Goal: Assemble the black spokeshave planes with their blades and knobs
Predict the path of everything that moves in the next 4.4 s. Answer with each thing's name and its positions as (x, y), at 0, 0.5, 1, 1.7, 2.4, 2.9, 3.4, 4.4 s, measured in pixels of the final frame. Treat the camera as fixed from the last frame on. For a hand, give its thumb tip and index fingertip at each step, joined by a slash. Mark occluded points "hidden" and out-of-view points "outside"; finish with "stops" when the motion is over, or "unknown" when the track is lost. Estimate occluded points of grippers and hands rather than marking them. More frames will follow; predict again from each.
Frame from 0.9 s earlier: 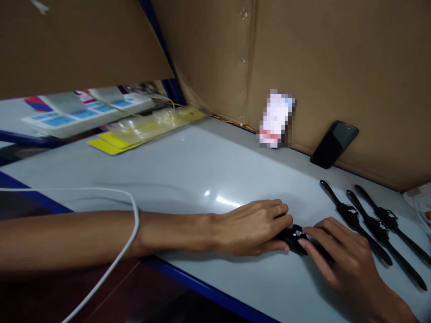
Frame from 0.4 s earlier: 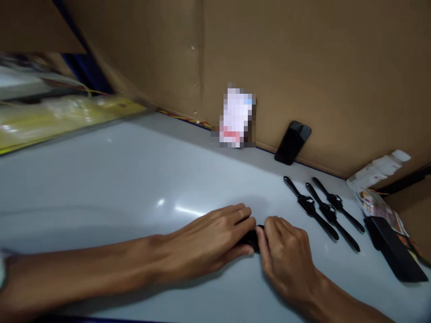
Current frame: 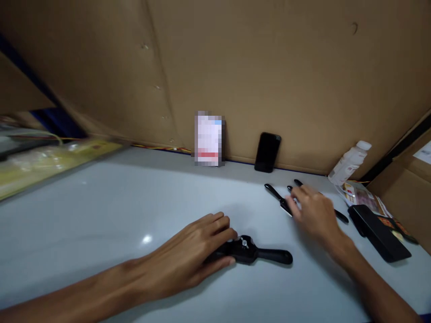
black spokeshave plane: (242, 249) (238, 238) (224, 255) (225, 257) (223, 260) (207, 244) (170, 193) (147, 192)
black spokeshave plane: (286, 205) (284, 208) (238, 238) (238, 237) (231, 238) (214, 226) (176, 186) (150, 178)
black spokeshave plane: (306, 206) (294, 204) (266, 231) (268, 229) (259, 237) (272, 213) (281, 198) (269, 218)
black spokeshave plane: (321, 201) (302, 198) (245, 210) (240, 209) (232, 205) (233, 228) (183, 184) (179, 178)
left hand: (233, 253)/(234, 249) (229, 242)/(237, 231) (235, 269)/(249, 211) (240, 273)/(258, 240) (240, 272)/(259, 237) (224, 254)/(242, 225) (173, 197)/(192, 183) (265, 214)/(263, 203)
right hand: (287, 198)/(291, 201) (294, 206)/(290, 197) (277, 209)/(271, 198) (268, 214)/(265, 214) (262, 217)/(259, 213) unknown

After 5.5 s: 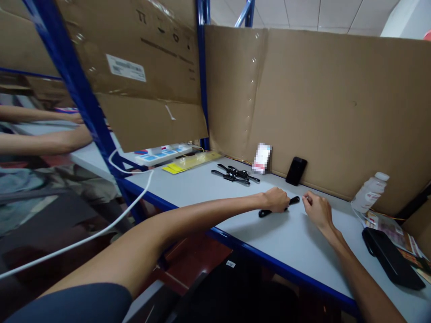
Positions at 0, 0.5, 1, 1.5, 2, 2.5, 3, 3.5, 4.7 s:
right hand: (300, 199)/(303, 194) (292, 208)/(294, 203) (303, 199)/(307, 195) (294, 212)/(296, 207) (300, 203)/(302, 200) (304, 203)/(307, 198) (300, 207)/(303, 202) (296, 203)/(299, 198) (284, 208)/(286, 204)

